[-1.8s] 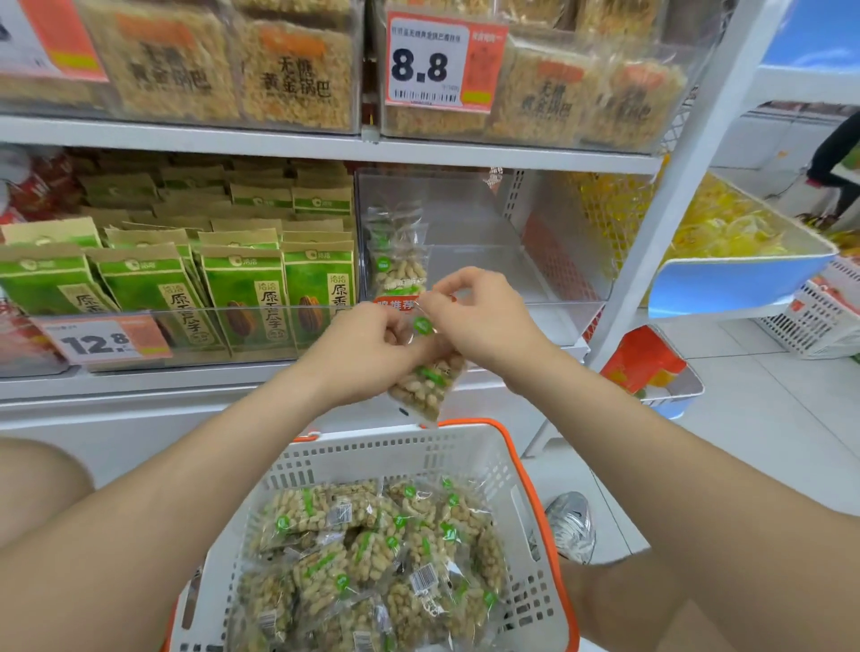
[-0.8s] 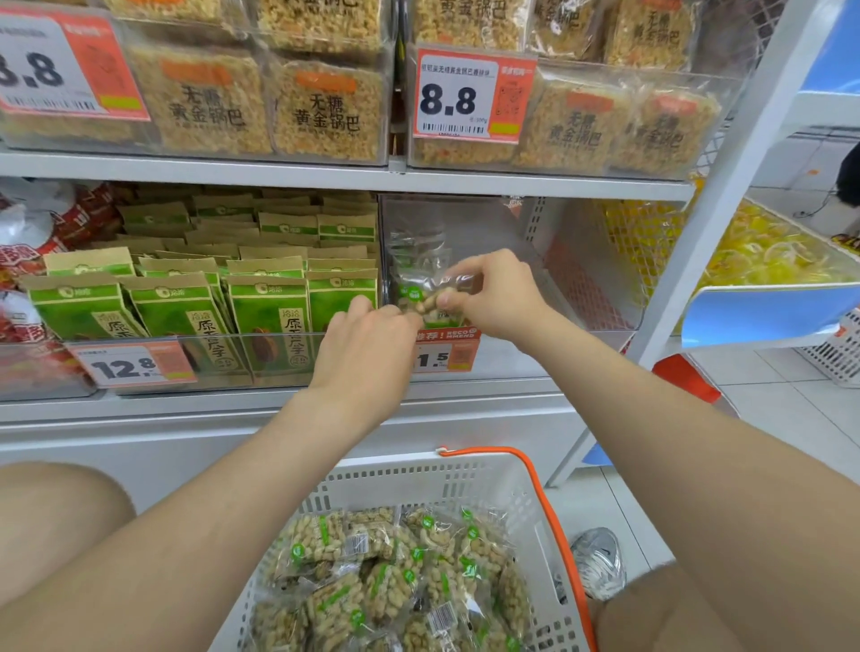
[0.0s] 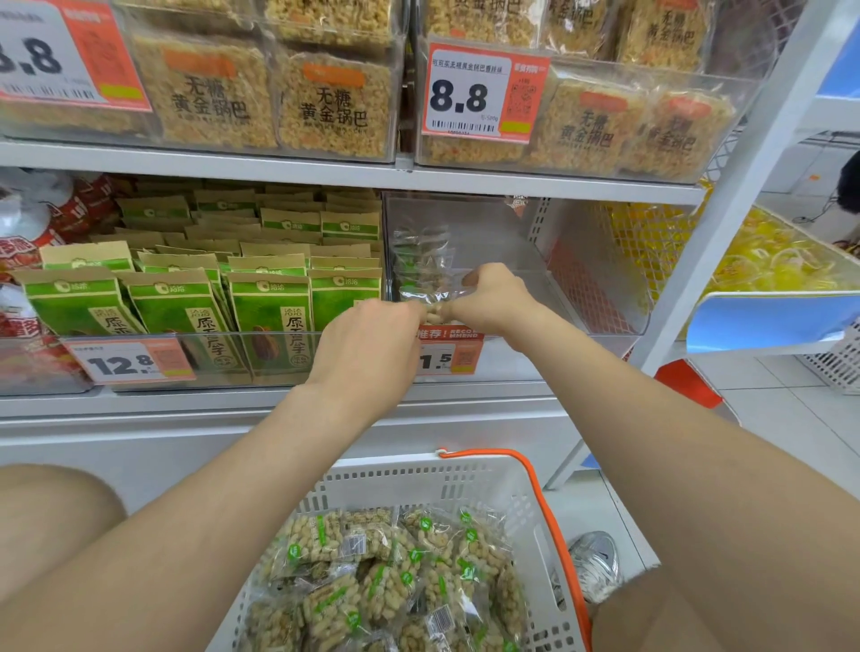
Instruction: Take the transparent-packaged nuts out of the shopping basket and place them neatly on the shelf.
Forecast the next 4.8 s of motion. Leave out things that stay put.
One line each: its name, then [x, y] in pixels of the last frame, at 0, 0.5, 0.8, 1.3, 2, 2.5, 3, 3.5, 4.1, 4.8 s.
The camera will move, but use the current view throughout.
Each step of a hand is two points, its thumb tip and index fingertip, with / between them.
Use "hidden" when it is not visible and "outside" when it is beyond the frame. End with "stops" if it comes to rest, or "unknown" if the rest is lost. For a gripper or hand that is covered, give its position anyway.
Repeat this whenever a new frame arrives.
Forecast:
clear peanut packet with green label: hidden hidden hidden hidden [413, 637] [410, 449] [451, 343] [455, 296] [448, 272] [422, 311]
left hand: [411, 328]/[421, 315] [420, 434]/[401, 440] [397, 518]/[386, 503] [416, 506]/[407, 508] [395, 481]/[418, 481] [403, 404]/[404, 408] [450, 280]/[472, 336] [438, 261]/[430, 266] [429, 257]/[426, 254] [373, 330]/[391, 329]
right hand: [438, 310]/[466, 296] [448, 391]/[453, 408] [465, 530]/[468, 538] outside/[443, 642] [433, 615]/[445, 615] [436, 417]/[434, 437] [475, 281]/[439, 268] [485, 282]/[466, 284] [463, 270]/[468, 237] [456, 296]/[436, 303]

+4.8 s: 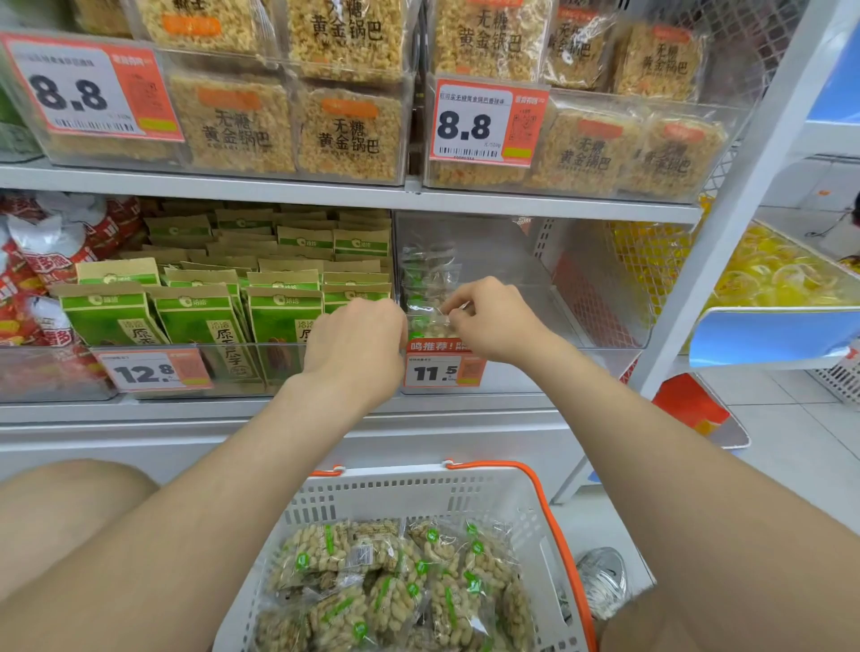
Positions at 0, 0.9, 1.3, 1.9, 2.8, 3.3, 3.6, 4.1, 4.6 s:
clear peanut packet with green label: hidden outside outside outside [438, 417] [470, 385] [463, 347] [483, 321] [494, 268]
left hand: [382, 342]/[399, 341] [396, 531]/[395, 532] unknown
right hand: [461, 310]/[443, 317] [459, 477]/[469, 477] [452, 493]/[453, 501] [441, 501]/[439, 509] [468, 354]/[446, 374] [490, 335]/[468, 327] [502, 294]/[504, 303] [505, 305]/[505, 325] [510, 273]/[509, 249]

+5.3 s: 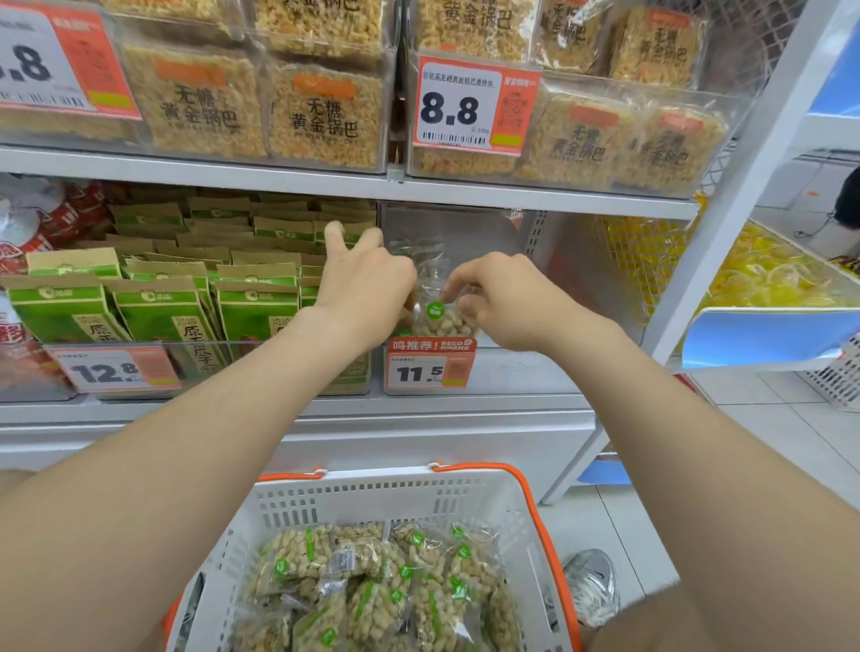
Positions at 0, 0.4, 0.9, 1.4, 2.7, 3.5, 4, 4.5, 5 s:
clear peanut packet with green label: [442, 313] [422, 323] [435, 318] [422, 315] stops
clear peanut packet with green label: hidden hidden hidden hidden [446, 606] [433, 472] [441, 351] [488, 285] [470, 273]
left hand: [392, 313]/[393, 304] [416, 299]/[406, 299] [404, 277]/[408, 277] [378, 291]/[403, 275] [401, 528]/[407, 539] [416, 437]/[416, 473] [417, 308]/[432, 350] [436, 254]/[429, 278] [457, 293]/[452, 301]
right hand: [471, 297]/[448, 303] [434, 327]/[421, 330] [497, 271]/[486, 298] [439, 288]/[432, 305] [451, 601]/[458, 600] [464, 460]/[459, 435] [456, 312]/[478, 366] [502, 252]/[516, 275] [481, 273]/[486, 267]

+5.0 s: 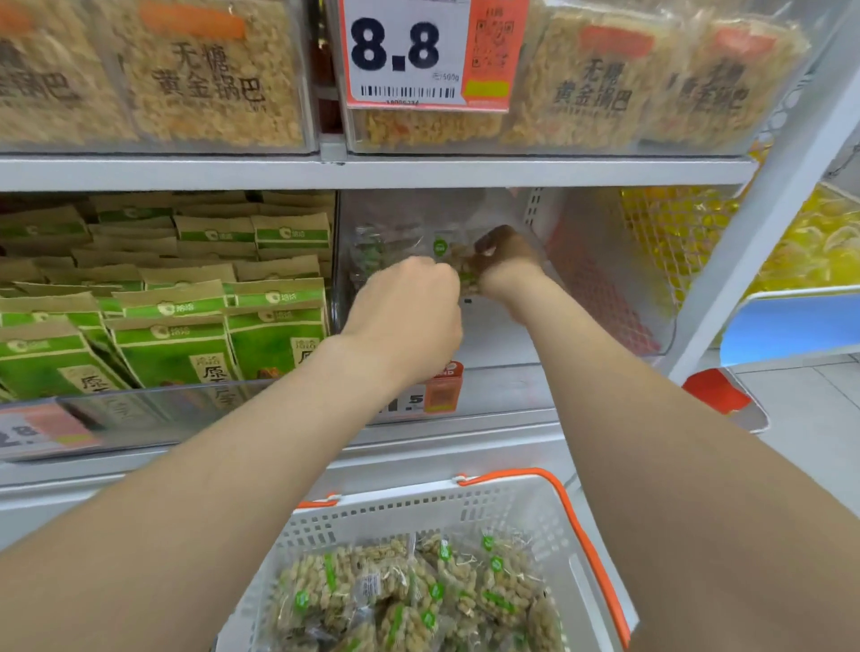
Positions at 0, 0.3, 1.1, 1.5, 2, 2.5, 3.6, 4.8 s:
clear peanut packet with green label: [458, 261] [448, 251] [447, 245] stops
clear peanut packet with green label: hidden hidden hidden [507, 593] [507, 593] [495, 595] [424, 518] [461, 255]
left hand: [439, 298]/[433, 309] [456, 308]/[438, 321] [458, 300]/[434, 323] [454, 310]/[443, 289] [455, 479]/[435, 473] [448, 498]/[434, 500] [430, 441]/[419, 462] [464, 322]/[427, 308]
right hand: [471, 260]/[477, 251] [468, 244]/[469, 241] [462, 261]/[447, 236] [494, 275]/[475, 263] [489, 482]/[486, 498] [518, 579]/[521, 591] [446, 462]/[465, 459] [483, 243]/[490, 242]

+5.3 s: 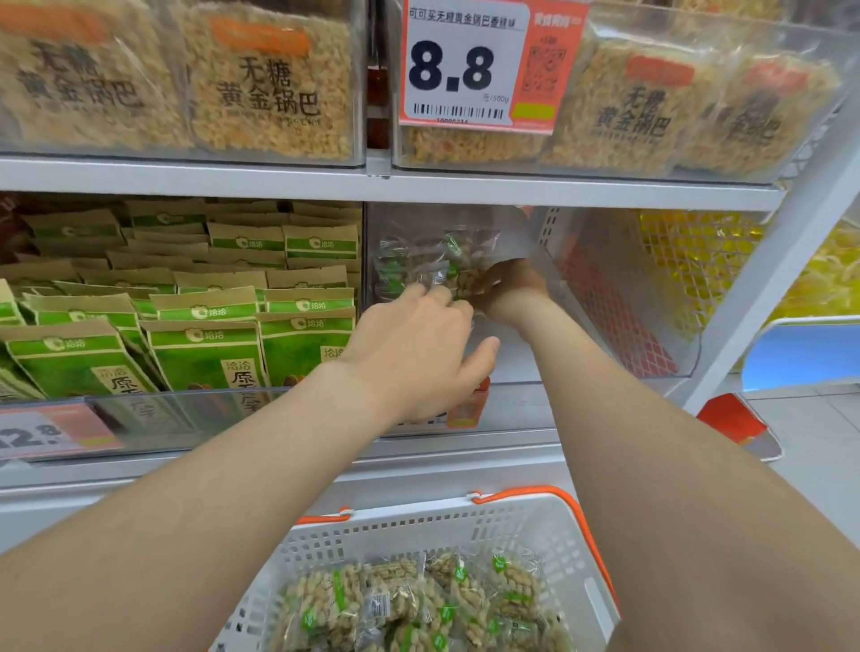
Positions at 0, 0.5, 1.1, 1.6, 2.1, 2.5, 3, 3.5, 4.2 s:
clear peanut packet with green label: [468, 278] [469, 286] [470, 296] [470, 296] [470, 296] [470, 296] hidden hidden hidden
clear peanut packet with green label: hidden [463, 609] [463, 609] [445, 598] [435, 597] [447, 505] [510, 317] [486, 302] [476, 314]
left hand: [490, 339]/[452, 328] [488, 361]/[466, 331] [466, 518]/[441, 511] [441, 511]/[433, 525] [408, 492]/[428, 485] [466, 469]/[418, 456] [449, 295]/[442, 300] [449, 316]/[422, 340] [451, 317]/[429, 330]
right hand: [481, 291]/[484, 287] [519, 301]/[494, 309] [525, 567]/[529, 584] [479, 617]/[498, 630] [464, 561]/[447, 563] [479, 435]/[485, 408] [547, 269]/[545, 322] [488, 298]/[487, 288] [456, 330]/[469, 296]

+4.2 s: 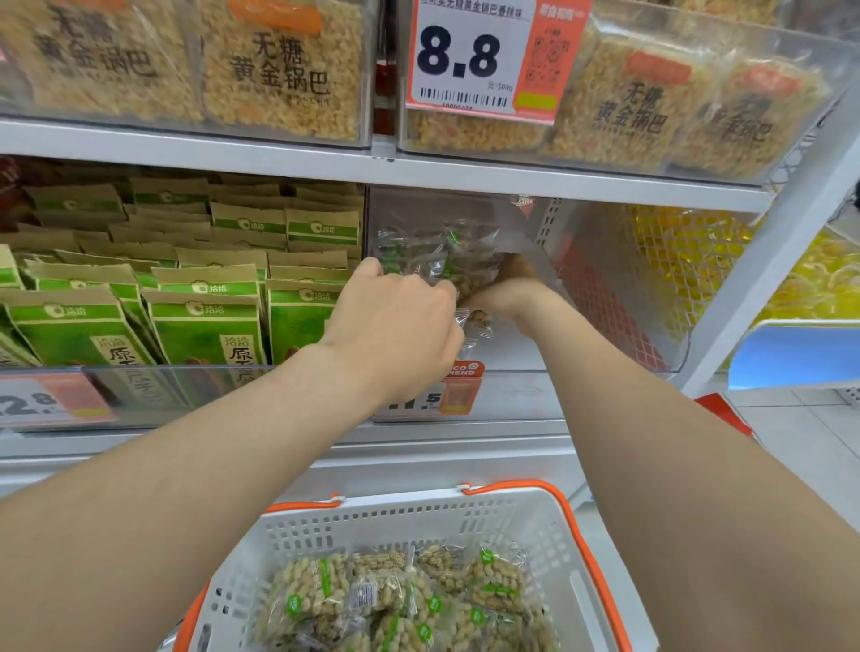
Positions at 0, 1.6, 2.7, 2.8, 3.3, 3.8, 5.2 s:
clear peanut packet with green label: hidden outside [405, 613] [401, 608] [448, 462] [517, 292] [498, 316]
left hand: [448, 304]/[426, 316] [431, 533]/[407, 514] [367, 477]/[368, 493] [360, 481]/[363, 490] [494, 403]/[464, 411] [463, 239]/[451, 302] [482, 354]/[463, 354]
right hand: [452, 321]/[466, 290] [497, 518]/[496, 539] [426, 550]/[421, 547] [427, 536]/[428, 529] [488, 352]/[498, 336] [519, 266]/[506, 292] [540, 286]/[512, 291]

